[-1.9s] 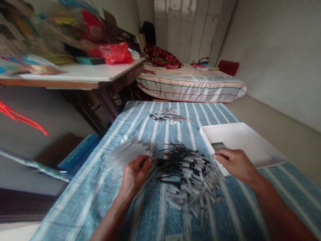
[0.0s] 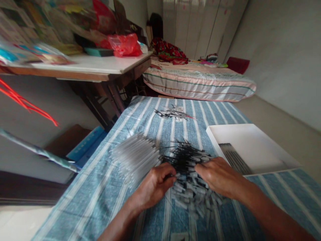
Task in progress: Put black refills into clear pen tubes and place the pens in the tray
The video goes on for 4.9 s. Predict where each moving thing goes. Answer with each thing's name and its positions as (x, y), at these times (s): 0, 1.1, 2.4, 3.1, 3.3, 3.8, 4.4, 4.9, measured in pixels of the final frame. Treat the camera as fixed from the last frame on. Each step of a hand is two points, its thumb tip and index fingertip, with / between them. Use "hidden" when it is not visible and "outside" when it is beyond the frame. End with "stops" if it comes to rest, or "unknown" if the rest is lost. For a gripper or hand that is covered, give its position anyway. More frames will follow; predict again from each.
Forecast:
clear pen tube: (168, 177) (171, 174) (177, 179) (178, 182) (179, 182) (179, 184) stops
black pen refill: (193, 168) (181, 176) (185, 173) hidden hidden hidden hidden hidden
left hand: (175, 178)/(175, 183) (177, 178)/(177, 172) (182, 183)/(182, 182) (182, 185)/(181, 184) (182, 186)/(182, 185) (183, 187)/(183, 188) (185, 189)/(183, 189) (185, 189)/(184, 190)
right hand: (205, 173)/(202, 177) (189, 180)/(187, 183) (188, 173)/(186, 172) (186, 177)/(186, 181) (186, 176)/(189, 184) (185, 179)/(187, 184) (185, 180)/(190, 187) (184, 181)/(189, 189)

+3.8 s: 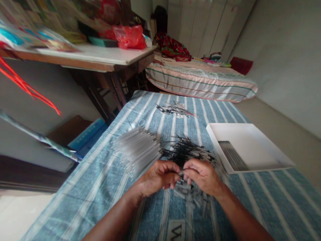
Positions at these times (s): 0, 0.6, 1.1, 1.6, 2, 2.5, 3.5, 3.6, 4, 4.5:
clear pen tube: (178, 175) (177, 176) (178, 176) (179, 176) (178, 175) (177, 172) (165, 163) (164, 164) (165, 162) (166, 159)
left hand: (182, 177)/(181, 179) (183, 180)/(182, 180) (183, 180)/(182, 181) (183, 180)/(182, 181) (180, 180)/(181, 178) (180, 173)/(182, 179) (171, 157)/(169, 163) (171, 156)/(168, 162) (171, 154)/(166, 158) (166, 151)/(162, 153)
right hand: (184, 171)/(185, 175) (183, 171)/(188, 179) (183, 173)/(188, 181) (185, 169)/(191, 181) (184, 169)/(191, 179) (183, 165)/(189, 174) (183, 177)/(183, 181) (180, 179)/(180, 180) (176, 184)/(178, 180) (187, 168)/(186, 167)

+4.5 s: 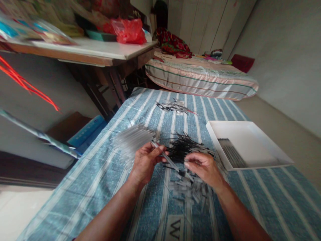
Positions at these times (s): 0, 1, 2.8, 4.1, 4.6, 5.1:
clear pen tube: (166, 156) (172, 156) (237, 151) hidden hidden hidden
clear pen tube: hidden hidden hidden hidden (150, 152) (159, 153)
left hand: (165, 147)/(161, 149) (165, 148)/(165, 150) (177, 203)/(185, 206) unknown
right hand: (186, 164)/(186, 163) (184, 167)/(184, 166) (240, 152)/(241, 155) (228, 156)/(227, 160) (183, 166)/(181, 169) (187, 158)/(188, 163)

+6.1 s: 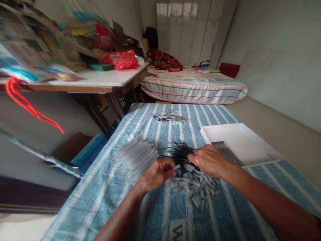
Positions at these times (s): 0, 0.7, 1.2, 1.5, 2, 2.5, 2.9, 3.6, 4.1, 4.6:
clear pen tube: (173, 169) (162, 157) (163, 160) (166, 162) (169, 164) (170, 166) (173, 169) (173, 172) stops
black pen refill: (188, 158) (173, 171) (173, 171) (175, 159) (174, 158) hidden hidden hidden hidden hidden
left hand: (178, 172)/(174, 174) (164, 159)/(168, 151) (166, 161)/(170, 156) (168, 163)/(173, 157) (170, 165)/(174, 159) (172, 167)/(175, 169) (175, 171)/(177, 174) (176, 176)/(178, 182) stops
right hand: (196, 160)/(196, 163) (177, 175)/(180, 175) (177, 172)/(176, 174) (178, 160)/(177, 160) (175, 159)/(174, 159) (174, 161)/(174, 164) (177, 167)/(176, 170) (178, 171)/(184, 178) stops

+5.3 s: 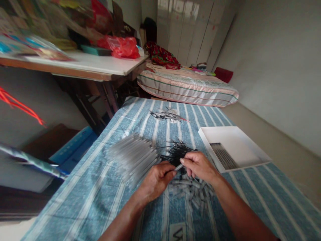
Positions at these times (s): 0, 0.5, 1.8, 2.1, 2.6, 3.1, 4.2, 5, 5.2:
clear pen tube: (176, 169) (170, 165) (163, 164) (164, 164) (164, 165) (164, 164) (167, 165) (177, 160) (212, 146)
small grey pen cap: hidden hidden hidden hidden (190, 169) (178, 182) (179, 177) hidden hidden
left hand: (176, 171)/(178, 179) (174, 168)/(173, 173) (168, 160)/(166, 163) (169, 161)/(167, 163) (169, 161)/(166, 162) (165, 157)/(164, 159) (169, 161)/(167, 166) (175, 163)/(173, 172) (177, 163)/(174, 172)
right hand: (180, 161)/(187, 170) (187, 159)/(190, 166) (191, 171)/(190, 163) (192, 171)/(191, 166) (191, 170)/(189, 170) (183, 184)/(176, 163) (181, 178)/(176, 169) (186, 168)/(185, 171) (213, 151)/(211, 153)

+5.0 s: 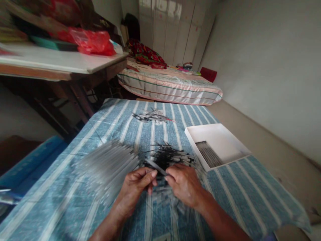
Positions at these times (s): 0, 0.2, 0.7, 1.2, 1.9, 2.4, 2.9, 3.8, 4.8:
clear pen tube: (159, 169) (196, 148) (215, 152) stops
clear pen tube: hidden hidden hidden hidden hidden (131, 172) (133, 172) (148, 169) (155, 179)
black pen refill: hidden hidden hidden hidden hidden hidden hidden (170, 160) (167, 169)
left hand: (157, 172)/(155, 182) (159, 172)/(157, 182) (162, 176)/(159, 184) (160, 177)/(158, 184) (140, 175)/(142, 177) (138, 178)/(139, 180) (137, 179)/(141, 181) (148, 174)/(153, 170) (156, 183)/(160, 185)
right hand: (170, 175)/(170, 178) (198, 153)/(197, 155) (219, 153)/(219, 155) unknown

